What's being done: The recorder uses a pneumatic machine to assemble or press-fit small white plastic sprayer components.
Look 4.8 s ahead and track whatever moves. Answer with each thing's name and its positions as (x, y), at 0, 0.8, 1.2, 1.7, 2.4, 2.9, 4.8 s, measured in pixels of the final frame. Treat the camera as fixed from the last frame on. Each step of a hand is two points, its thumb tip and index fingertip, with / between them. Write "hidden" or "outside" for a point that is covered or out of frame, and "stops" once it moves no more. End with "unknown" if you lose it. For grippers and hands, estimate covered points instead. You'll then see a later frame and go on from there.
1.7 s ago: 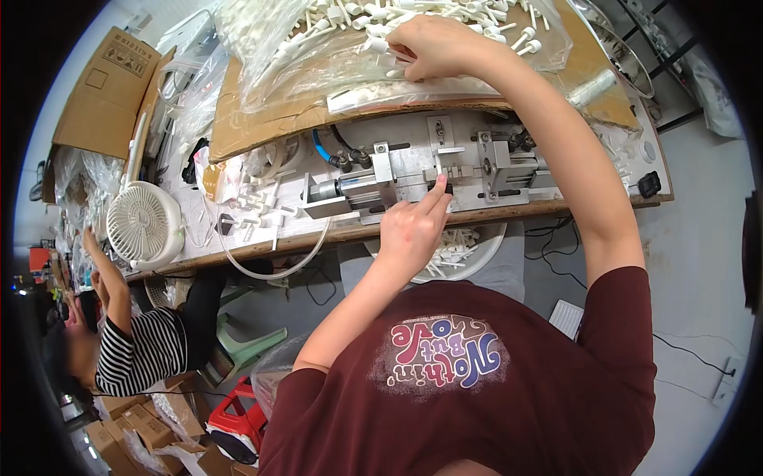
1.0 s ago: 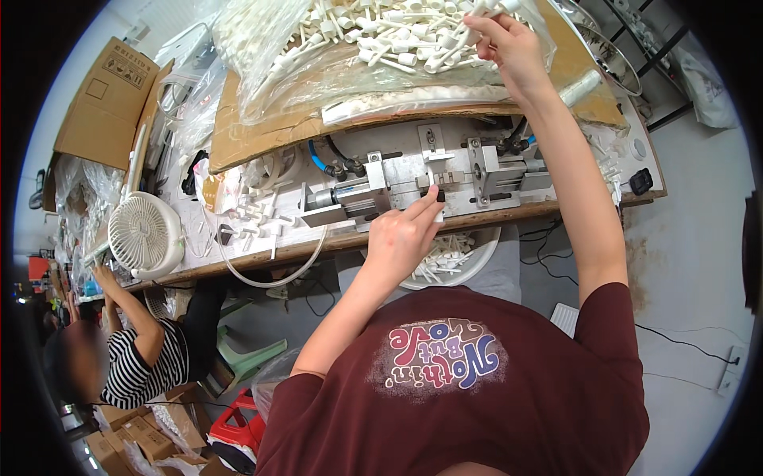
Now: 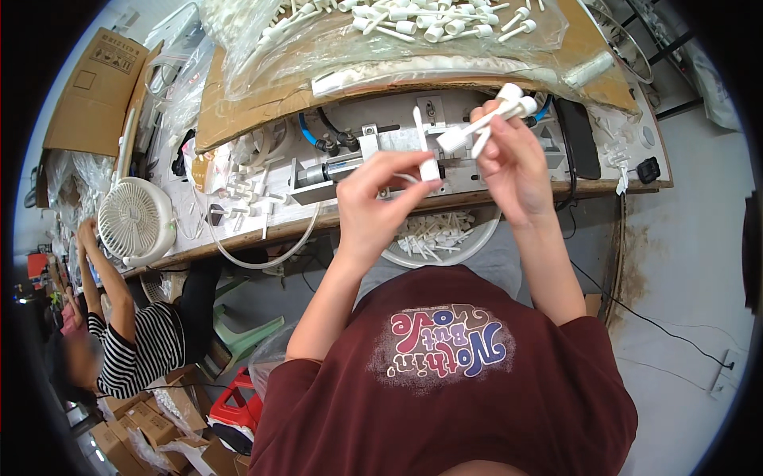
bunch of white plastic sprayer nozzles: (491, 117) (509, 150) (507, 154) (499, 163) (519, 165) (511, 204) hidden
left hand: (429, 185)/(428, 156) (434, 197)/(437, 180) (435, 196)/(437, 181) (454, 208)/(453, 178) (435, 200)/(436, 180) stops
right hand: (496, 121)/(484, 108) (509, 143)/(496, 144) (505, 149)/(493, 147) (496, 156)/(484, 156) (494, 168)/(485, 151) (485, 183)/(494, 173) (461, 200)/(464, 179)

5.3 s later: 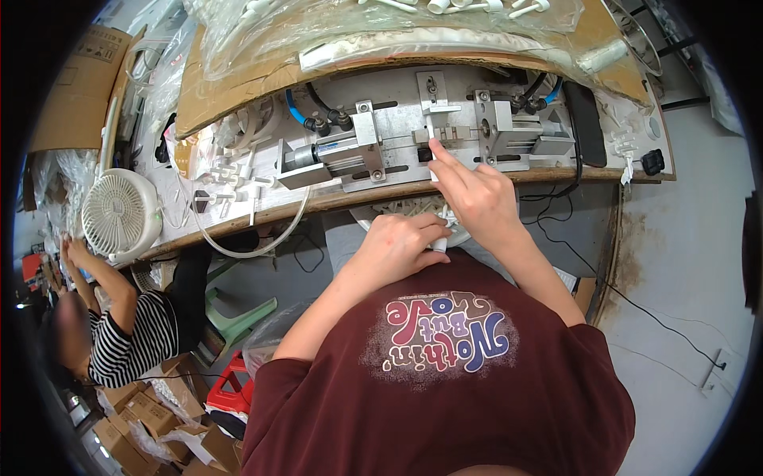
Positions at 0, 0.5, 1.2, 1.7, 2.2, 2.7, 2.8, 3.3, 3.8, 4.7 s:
bunch of white plastic sprayer nozzles: hidden hidden hidden outside outside outside outside (462, 13) (495, 2) (515, 62)
white plastic sprayer nozzle: hidden hidden hidden hidden hidden (454, 96) (454, 96) (479, 128) (483, 127) (431, 136)
left hand: (443, 259)/(443, 236) (452, 257)/(449, 233) (441, 250)/(437, 238) (441, 248)/(438, 237) (441, 242)/(440, 226) (447, 209)/(446, 191) (447, 184)/(446, 167) (456, 112)/(477, 100) (465, 109)/(472, 106) (435, 182)/(439, 160)
right hand: (442, 184)/(440, 167) (436, 181)/(438, 170) outside outside outside outside outside (475, 16)/outside (498, 7)/outside (526, 77)/(523, 54)

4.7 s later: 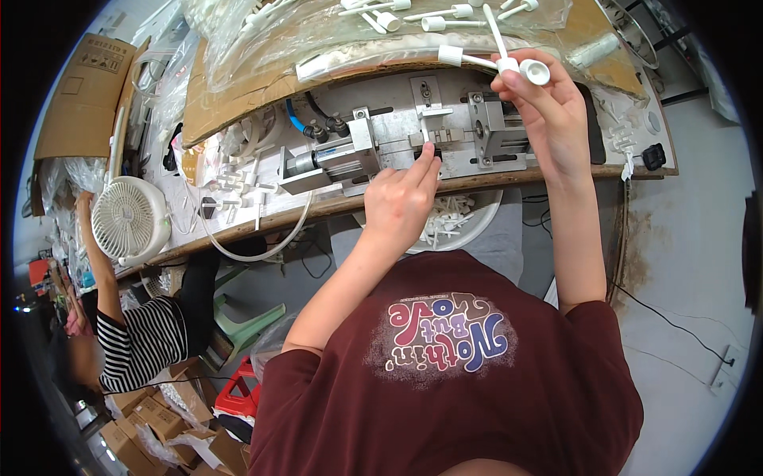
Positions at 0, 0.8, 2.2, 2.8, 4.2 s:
bunch of white plastic sprayer nozzles: (501, 62) (503, 142) (489, 170) hidden hidden
left hand: (433, 185)/(436, 163) (445, 192)/(437, 161) (452, 193)/(445, 168) (429, 190)/(431, 168) (436, 117)/(435, 101)
right hand: (511, 76)/(509, 54) (521, 157)/(512, 129) (486, 184)/(486, 157) (481, 196)/(481, 148) (443, 185)/(440, 174)

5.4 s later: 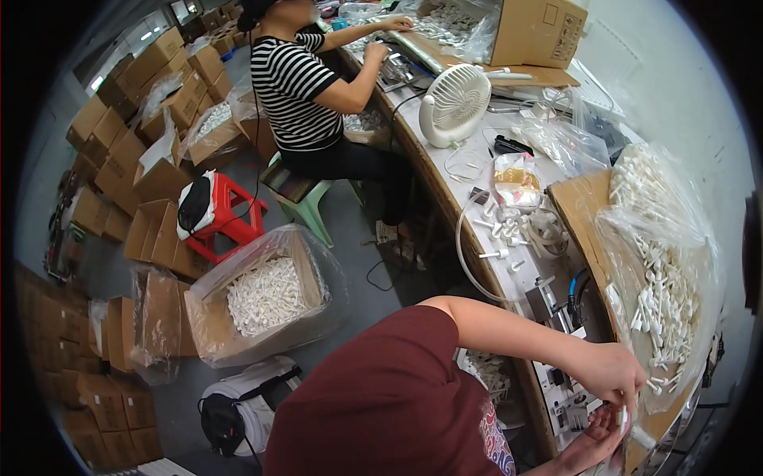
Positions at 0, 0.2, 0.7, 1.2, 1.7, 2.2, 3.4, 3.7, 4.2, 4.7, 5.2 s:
bunch of white plastic sprayer nozzles: hidden hidden hidden hidden hidden hidden (653, 361) (642, 388) (608, 411) (565, 397) (544, 369)
white plastic sprayer nozzle: (620, 416) (607, 418) (565, 386) (569, 368) (569, 368) (561, 378) hidden hidden hidden hidden hidden
left hand: (618, 407)/(624, 415) (604, 408)/(612, 420) (562, 369)/(588, 350) (542, 379)/(568, 363) (537, 381)/(562, 372) (536, 379)/(558, 372) (538, 383)/(552, 380) (537, 383)/(552, 380) (537, 386)/(554, 379) (560, 407)/(571, 392) (554, 365)/(556, 373)
right hand: (620, 423)/(624, 401) (608, 426)/(616, 404) (546, 398)/(561, 393) (541, 390)/(548, 385) (538, 388)/(550, 384) (617, 348)/(626, 351) (649, 358)/(648, 363) (644, 390)/(645, 381) (625, 421)/(623, 409) (575, 401)/(574, 394) (584, 412)/(595, 400)

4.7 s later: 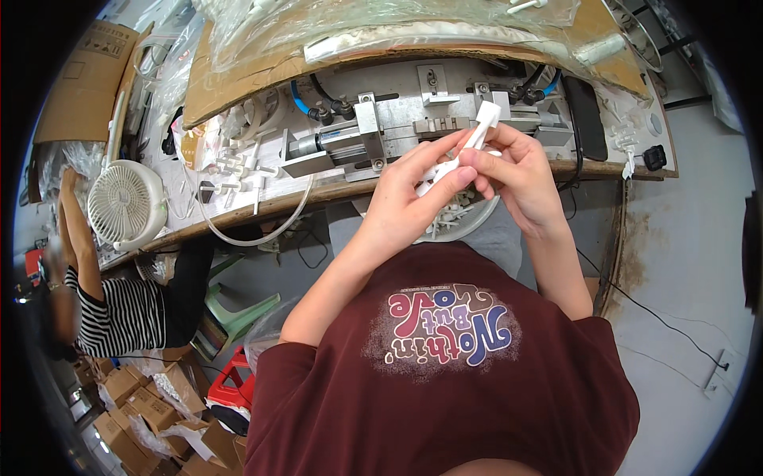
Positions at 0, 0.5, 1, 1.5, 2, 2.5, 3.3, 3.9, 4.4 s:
bunch of white plastic sprayer nozzles: (459, 161) (404, 175) (406, 182) (393, 185) (384, 203) (389, 206) (395, 210) (398, 212) (405, 203)
white plastic sprayer nozzle: (483, 124) (506, 130) (464, 151) hidden hidden hidden hidden hidden hidden
left hand: (469, 177)/(463, 141) (403, 161)/(423, 153) (396, 151)/(418, 173) (381, 161)/(402, 178) (363, 164)/(385, 193) (366, 164)/(394, 201) (371, 166)/(400, 203) (374, 169)/(403, 203) (421, 184)/(420, 214)
right hand: (472, 150)/(462, 143) (500, 141)/(491, 112) (465, 183)/(469, 158) (453, 213)/(453, 210) (441, 207)/(439, 204) (445, 212)/(441, 210) (452, 210)/(450, 208) (452, 209)/(456, 208) (463, 204)/(453, 201)

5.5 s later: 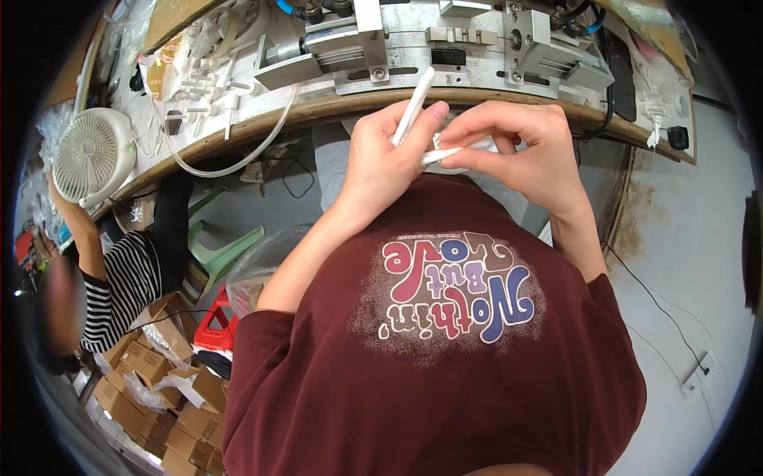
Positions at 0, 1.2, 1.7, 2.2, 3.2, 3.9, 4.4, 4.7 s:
bunch of white plastic sprayer nozzles: (409, 117) (375, 80) (362, 99) (364, 152) (394, 169) (381, 164) (369, 152) (418, 155)
white plastic sprayer nozzle: (453, 150) (451, 38) (446, 43) hidden hidden hidden hidden hidden
left hand: (440, 107)/(437, 140) (373, 64)/(401, 77) (356, 91)/(388, 96) (360, 147)/(384, 146) (400, 170)/(412, 167) (387, 159)/(402, 164) (380, 163)/(406, 171) (420, 143)/(445, 155)
right hand: (454, 159)/(453, 139) (458, 89)/(461, 74) (464, 83)/(460, 65) (450, 164)/(446, 146) (434, 135)/(430, 114) (437, 161)/(432, 145) (423, 187)/(420, 172) (434, 195)/(438, 177)

